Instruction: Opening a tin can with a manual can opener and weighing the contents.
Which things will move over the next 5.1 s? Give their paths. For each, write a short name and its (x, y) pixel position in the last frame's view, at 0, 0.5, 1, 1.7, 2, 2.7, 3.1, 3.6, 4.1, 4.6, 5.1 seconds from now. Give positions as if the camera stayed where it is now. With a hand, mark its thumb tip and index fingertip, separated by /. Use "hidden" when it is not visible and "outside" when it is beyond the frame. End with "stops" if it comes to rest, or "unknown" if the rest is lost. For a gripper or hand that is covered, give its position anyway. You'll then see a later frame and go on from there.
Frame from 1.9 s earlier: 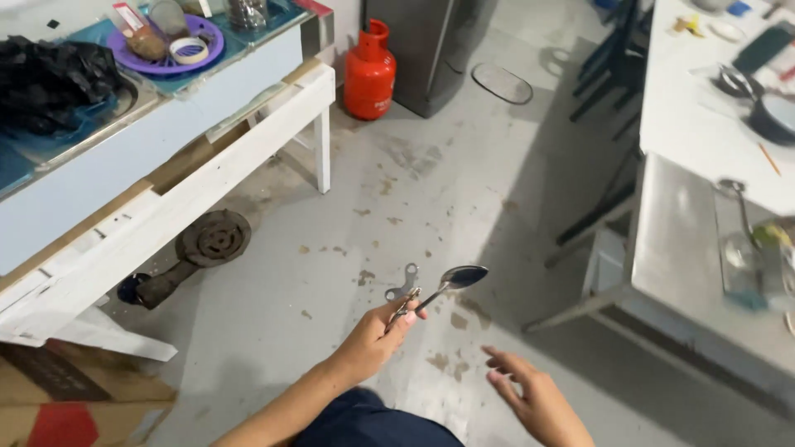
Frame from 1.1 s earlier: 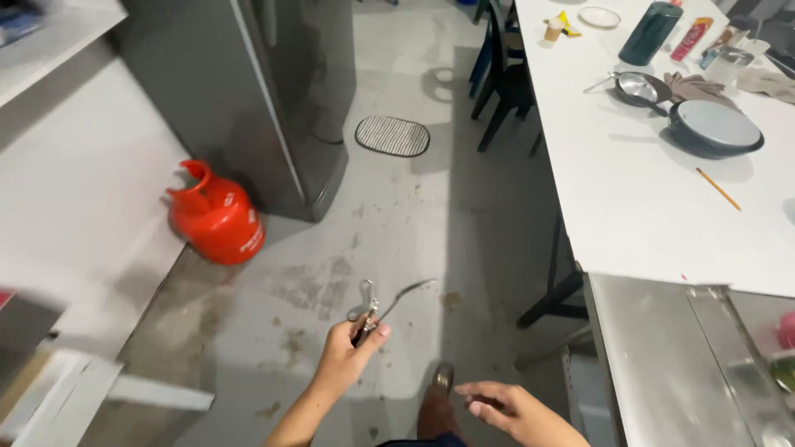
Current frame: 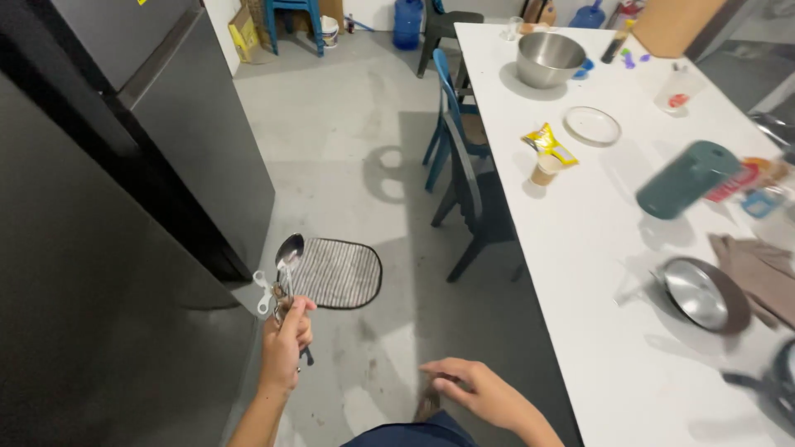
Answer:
metal spoon and can opener: (281, 288) (252, 189) (113, 133) (80, 145) (80, 144) (213, 124) (259, 118) (285, 83) (323, 52) (326, 26) (278, 67)
gray lower refrigerator door: (205, 161) (205, 161) (205, 161) (205, 161) (206, 169) (259, 110) (288, 89) (301, 78) stops
left hand: (298, 305)/(310, 314) (272, 193)/(277, 190) (138, 128)/(153, 130) (88, 137)/(101, 137) (87, 135)/(101, 137) (231, 121)/(243, 126) (273, 117)/(284, 124) (295, 82)/(306, 94) (331, 46)/(339, 51) (321, 68)/(323, 77) (158, 96)/(143, 101)
right hand: (434, 382)/(422, 377) (380, 172)/(379, 176) (303, 126)/(302, 132) (286, 102)/(284, 109) (287, 96)/(285, 103) (284, 53)/(272, 44) (325, 44)/(317, 24) (332, 28)/(328, 10) (334, 66)/(336, 79) (333, 40)/(336, 47) (283, 74)/(283, 84)

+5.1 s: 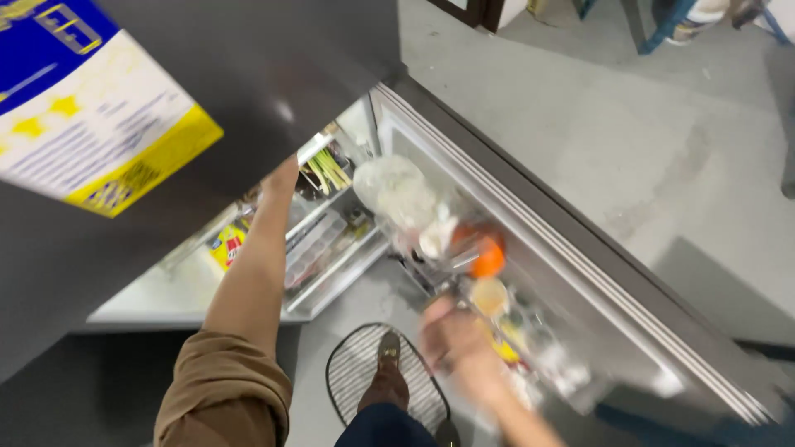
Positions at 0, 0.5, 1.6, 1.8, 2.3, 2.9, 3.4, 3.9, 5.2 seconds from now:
metal spoon and can opener: (457, 283) (311, 198) (479, 315) (688, 261) (673, 288) outside outside outside outside
gray lower refrigerator door: (534, 279) (534, 279) (534, 279) (534, 219) (510, 226) (376, 257) (341, 246) (341, 246) hidden
tin can with blue and green label: hidden hidden (304, 289) (308, 402) outside outside outside (360, 319) (563, 3)
left hand: (298, 146)/(280, 141) (306, 118)/(294, 113) (331, 299)/(278, 275) (336, 422)/(273, 381) outside outside outside (362, 335)/(340, 278) (566, 29)/outside
right hand: (450, 317)/(436, 331) (306, 216)/(305, 232) (469, 346)/(462, 359) (660, 307)/(649, 309) (655, 328)/(653, 338) outside outside outside outside/(634, 19)

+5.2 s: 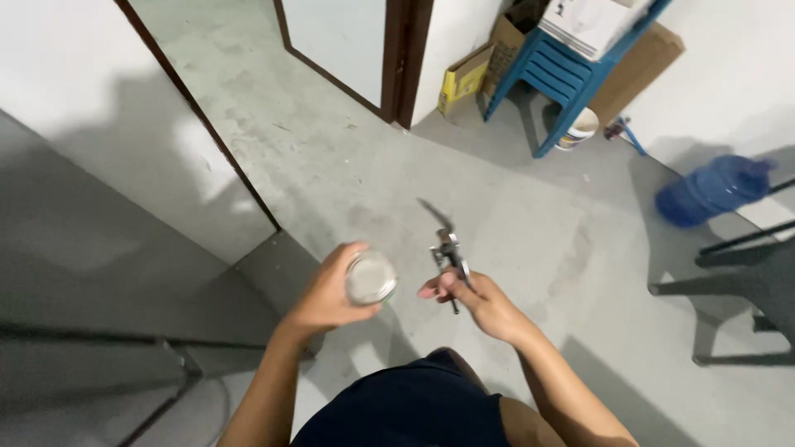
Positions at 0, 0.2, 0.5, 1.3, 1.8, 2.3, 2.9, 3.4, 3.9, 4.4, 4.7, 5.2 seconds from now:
metal spoon and can opener: (448, 248) (464, 145) (422, 16) outside outside outside outside outside outside outside outside outside
tin can with blue and green label: (370, 278) (382, 164) (342, 69) outside outside outside outside outside outside outside outside outside
left hand: (373, 305)/(363, 245) (380, 188)/(374, 133) (352, 91)/(329, 50) outside outside outside outside outside outside outside outside outside
right hand: (447, 275)/(437, 294) (463, 184)/(457, 204) (429, 70)/(427, 91) outside outside outside outside outside outside outside outside outside

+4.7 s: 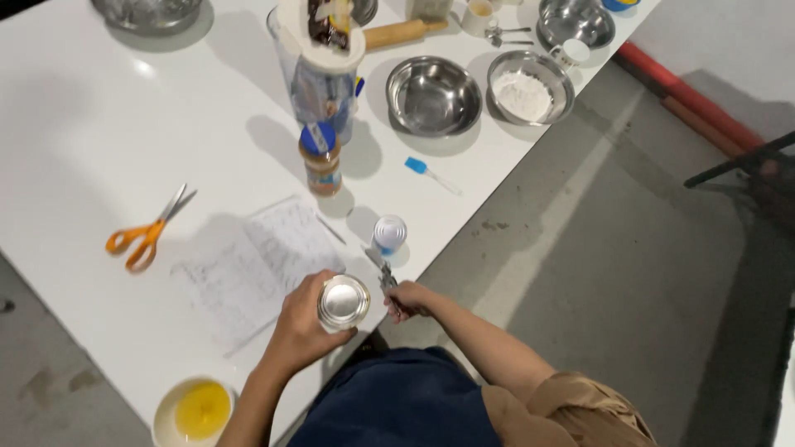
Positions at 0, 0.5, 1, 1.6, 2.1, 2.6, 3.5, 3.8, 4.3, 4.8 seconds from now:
metal spoon and can opener: (386, 277) (370, 264) (370, 269) (370, 269) (370, 269) (370, 269) (370, 269) (370, 269) (370, 269) hidden
tin can with blue and green label: (343, 303) (340, 275) (390, 226) (496, 151) (493, 96) (530, 64) (499, 108) (498, 118) (555, 108) (699, 106)
empty steel mixing bowl: (434, 98) (434, 98) (434, 98) (434, 98) (428, 103) (427, 115) (422, 67) stops
left hand: (353, 333)/(335, 278) (355, 299)/(330, 252) (408, 244)/(370, 207) (510, 169)/(480, 132) (510, 113)/(479, 83) (546, 77)/(511, 50) (515, 119)/(481, 101) (516, 124)/(483, 109) (552, 121)/(536, 95) (584, 79)/(571, 44)
right hand: (387, 295)/(387, 308) (372, 286)/(374, 291) (394, 283)/(383, 288) (471, 158)/(462, 167) (455, 135)/(453, 142) (458, 138)/(458, 145) (513, 132)/(484, 116) (510, 146)/(487, 115) (558, 123)/(550, 94) (691, 117)/(703, 96)

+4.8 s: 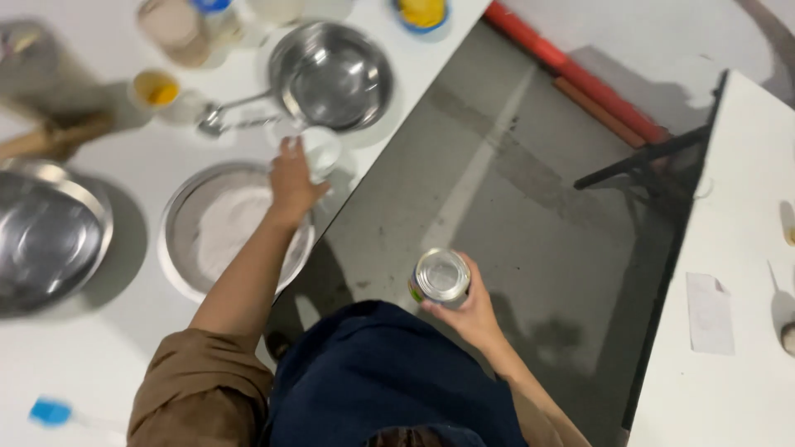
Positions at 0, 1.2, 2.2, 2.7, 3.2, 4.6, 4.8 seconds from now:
tin can with blue and green label: (441, 277) outside outside outside outside outside outside
small white cup: (317, 151) outside outside stops
left hand: (329, 190)/(297, 140) outside outside outside (479, 2)/outside (488, 26)/(464, 23) (487, 25)/(463, 22)
right hand: (424, 306)/(452, 253) (561, 1)/outside outside outside outside outside outside

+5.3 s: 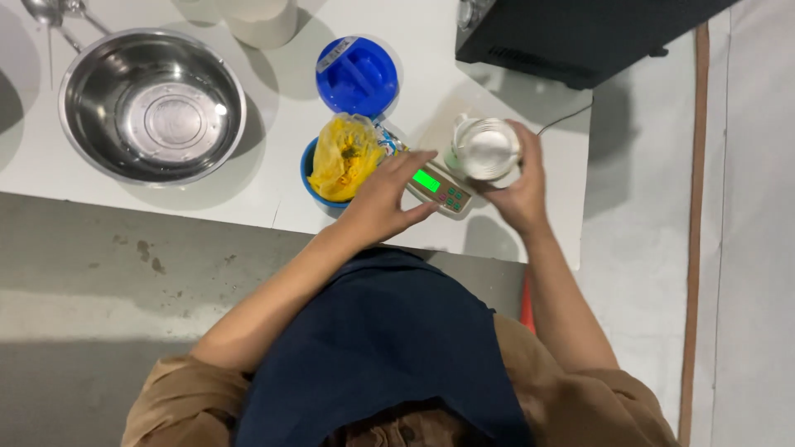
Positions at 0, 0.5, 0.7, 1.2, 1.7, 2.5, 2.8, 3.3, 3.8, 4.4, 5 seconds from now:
tin can with blue and green label: (484, 151) (428, 186) (438, 208) (523, 144) (510, 134) (508, 128) (509, 123) (500, 137) stops
left hand: (433, 211)/(431, 156) (419, 218)/(433, 151) (416, 239)/(466, 186) (409, 220)/(431, 155) (369, 242)/(372, 185) (351, 254)/(347, 202) (352, 251)/(348, 200) (361, 254)/(356, 202) (356, 256)/(350, 204) (359, 254)/(353, 204) (366, 253)/(360, 203)
right hand: (461, 190)/(504, 127) (455, 207)/(461, 147) (481, 173)/(440, 172) (538, 148)/(557, 136) (506, 149)/(545, 110) (500, 146)/(539, 110) (500, 144)/(542, 111) (494, 151)/(534, 119) (493, 157)/(548, 119) (528, 149)/(567, 126) (523, 141)/(542, 120)

